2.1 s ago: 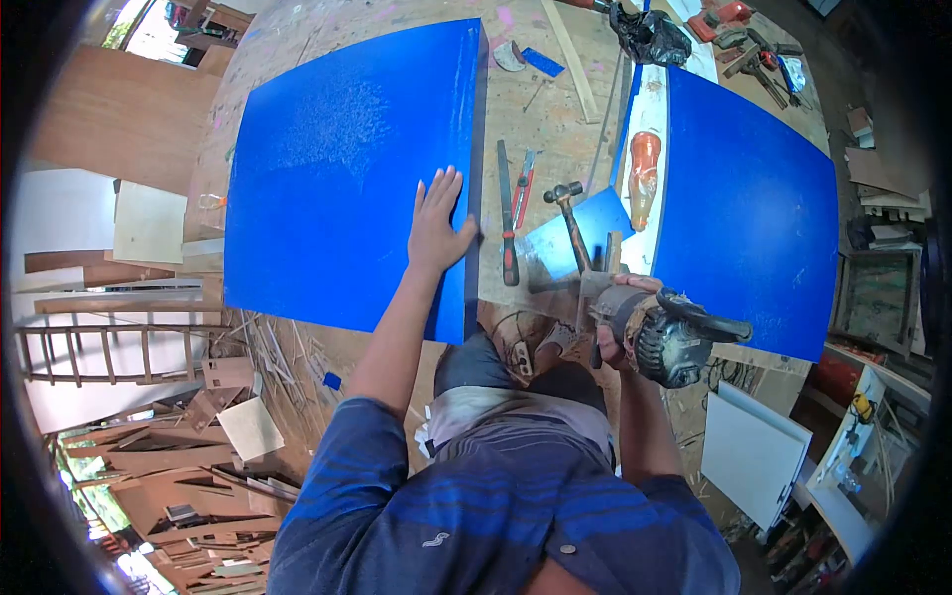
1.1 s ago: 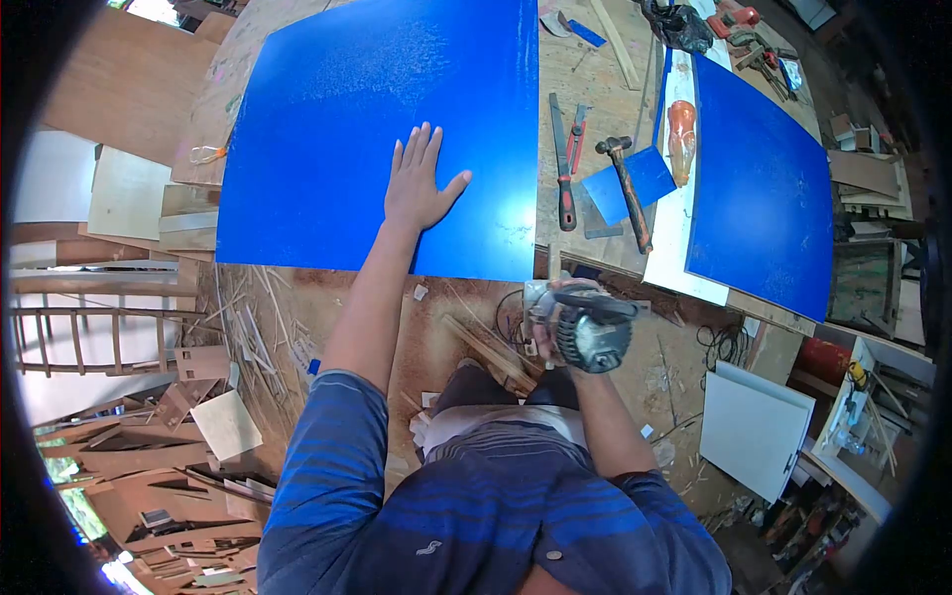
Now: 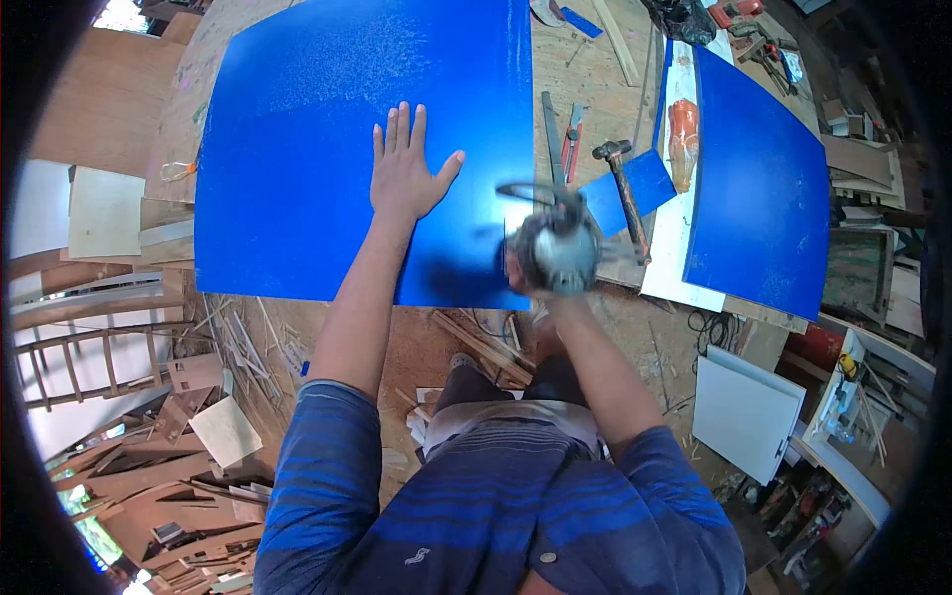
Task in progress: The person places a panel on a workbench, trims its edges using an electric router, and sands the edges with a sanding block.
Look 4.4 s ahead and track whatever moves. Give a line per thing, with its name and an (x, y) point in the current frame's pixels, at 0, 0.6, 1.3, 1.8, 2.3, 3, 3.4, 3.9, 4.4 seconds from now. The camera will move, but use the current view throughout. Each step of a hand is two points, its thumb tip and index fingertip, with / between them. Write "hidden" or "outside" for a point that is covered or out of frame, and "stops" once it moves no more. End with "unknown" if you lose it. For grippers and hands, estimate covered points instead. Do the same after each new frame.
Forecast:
electric trim router: (553, 253) (546, 313) (548, 243) (537, 302) (541, 190) (534, 6) (527, 110) outside outside
right hand: (508, 247)/(533, 214) (524, 289)/(538, 268) (513, 243)/(541, 212) (518, 284)/(526, 256) (511, 194)/(532, 159) (509, 32)/(540, 8) (511, 107)/(526, 78) outside outside

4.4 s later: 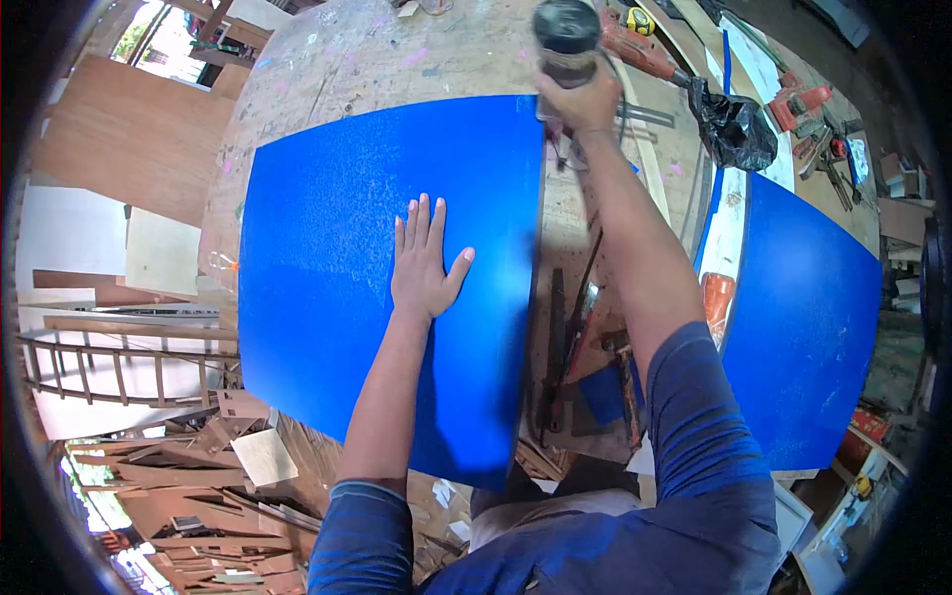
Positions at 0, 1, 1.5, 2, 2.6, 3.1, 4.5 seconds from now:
electric trim router: (567, 42) (657, 446) (654, 467) (660, 483) (632, 492) (610, 562) (653, 221)
left hand: (470, 248)/(437, 200) (548, 101)/(540, 97) (562, 130)/(535, 88) (529, 438)/(512, 389) (564, 594)/(555, 546) outside/(613, 525) (516, 448)/(501, 391)
right hand: (536, 74)/(569, 53) (606, 422)/(657, 397) (604, 451)/(655, 420) (612, 467)/(655, 432) (585, 503)/(616, 458) (579, 544)/(604, 507) (675, 194)/(641, 191)

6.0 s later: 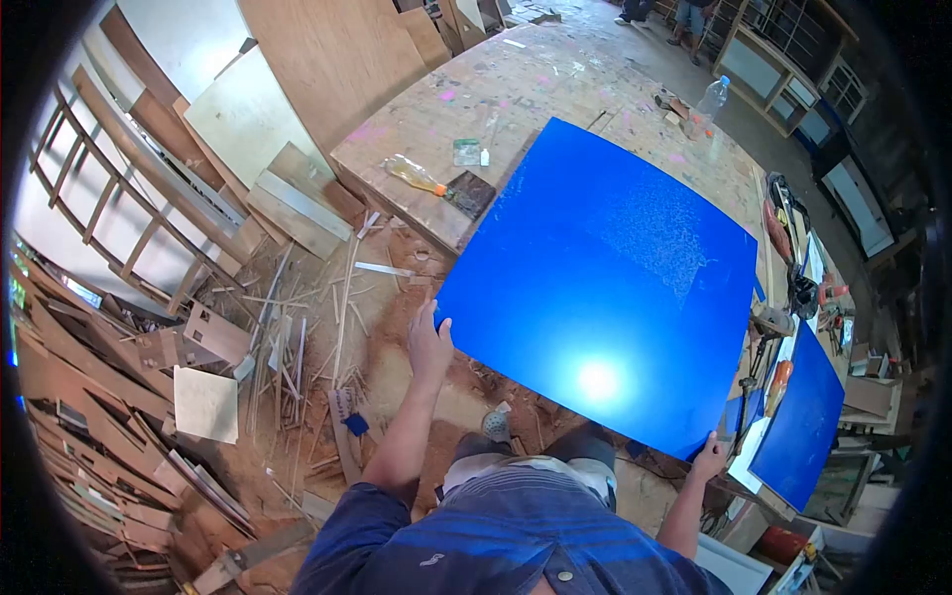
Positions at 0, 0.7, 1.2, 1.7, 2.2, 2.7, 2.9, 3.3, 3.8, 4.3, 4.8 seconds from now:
sanding block: (666, 103) (666, 103) (666, 103) (666, 103) (666, 103) (666, 103) (666, 103) (666, 103) (577, 73) (453, 72) (393, 87)
left hand: (450, 321)/(432, 301) (403, 307)/(402, 310) (305, 213)/(307, 216) (287, 140)/(290, 142) (357, 90)/(360, 93) (508, 70)/(527, 65) (552, 67)/(568, 61) (560, 65)/(575, 63) (557, 64)/(575, 60) (450, 59)/(468, 57) (370, 82)/(393, 81)
right hand: (715, 431)/(707, 444) (674, 386)/(698, 408) (488, 199)/(522, 194) (492, 202)/(525, 214) (492, 181)/(512, 195) (500, 87)/(519, 91) (555, 76)/(569, 82) (657, 92)/(667, 97) (574, 63)/(576, 71) (458, 69)/(462, 74) (375, 108)/(378, 113)

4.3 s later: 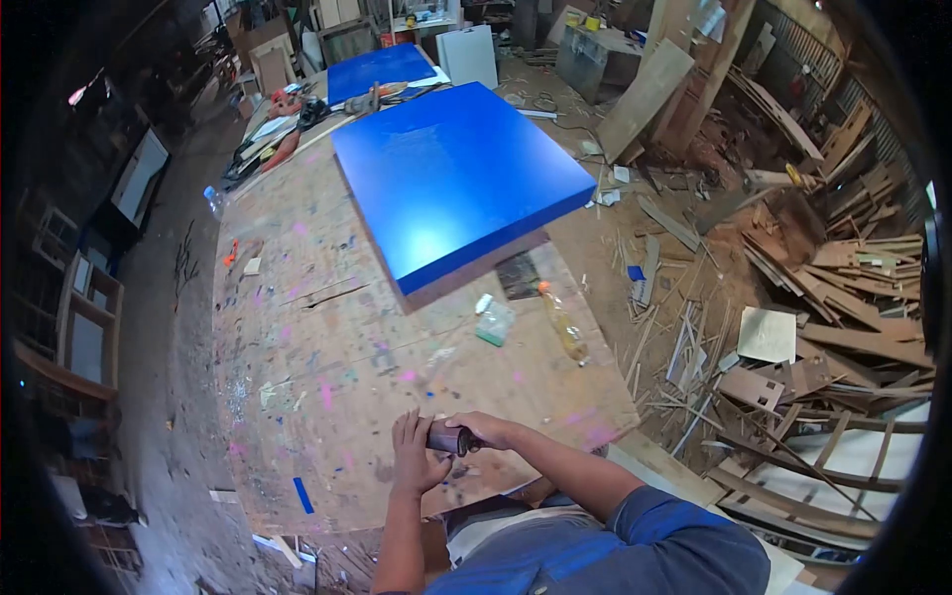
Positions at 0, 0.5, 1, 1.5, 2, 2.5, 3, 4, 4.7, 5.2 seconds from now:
sanding block: (448, 439) (561, 410) (661, 300) (669, 216) (638, 190) (594, 175) (531, 124) (573, 164) (557, 148) (557, 149)
small brown sandpaper piece: hidden (576, 408) (562, 376) (562, 376) (562, 376) (562, 376) hidden hidden hidden hidden
left hand: (443, 453)/(425, 415) (596, 413)/(562, 403) (683, 289)/(665, 292) (680, 204)/(671, 211) (654, 178)/(641, 193) (539, 155)/(519, 147) stops
right hand: (446, 420)/(438, 429) (590, 393)/(584, 397) (700, 307)/(667, 284) (684, 225)/(672, 201) (655, 196)/(644, 177) (604, 179)/(595, 162) (540, 127)/(535, 115) (581, 164)/(574, 151) (569, 153)/(563, 139) (571, 156)/(565, 141)

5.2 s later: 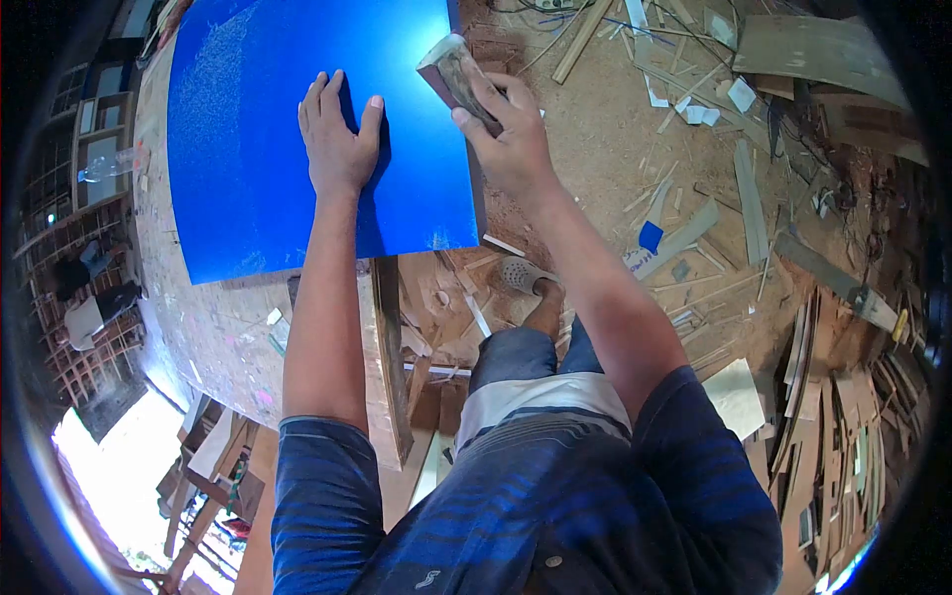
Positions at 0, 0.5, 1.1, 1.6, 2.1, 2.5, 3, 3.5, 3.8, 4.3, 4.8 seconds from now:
sanding block: (460, 85) (468, 133) (483, 241) (475, 167) (479, 181) (498, 106) (647, 241) (575, 249) (485, 249) (453, 82) outside
left hand: (377, 99)/(336, 72) (377, 98)/(336, 73) (377, 98)/(336, 72) (377, 97)/(336, 72) (378, 98)/(337, 72) (391, 103)/(351, 68) (510, 293)/(536, 267) (454, 186)/(479, 163) (456, 62)/(460, 23) (386, 20)/outside (380, 31)/outside
right hand: (461, 137)/(466, 84) (466, 188)/(470, 136) (480, 263)/(485, 216) (475, 223)/(483, 168) (475, 229)/(485, 177) (494, 144)/(518, 89) (654, 253)/(646, 217) (573, 255)/(583, 210) (479, 274)/(486, 222) (448, 118)/(457, 58) outside

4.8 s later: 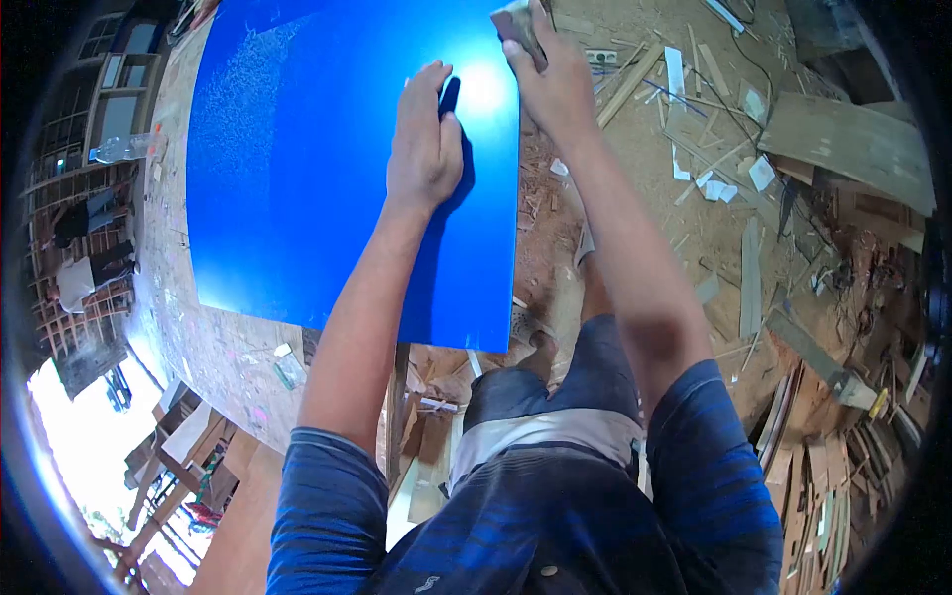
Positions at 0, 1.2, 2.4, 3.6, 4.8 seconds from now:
sanding block: (521, 33) outside outside stops
left hand: (447, 115)/(447, 67) (534, 148)/(474, 62) outside stops
right hand: (507, 66)/(529, 18) outside outside outside outside

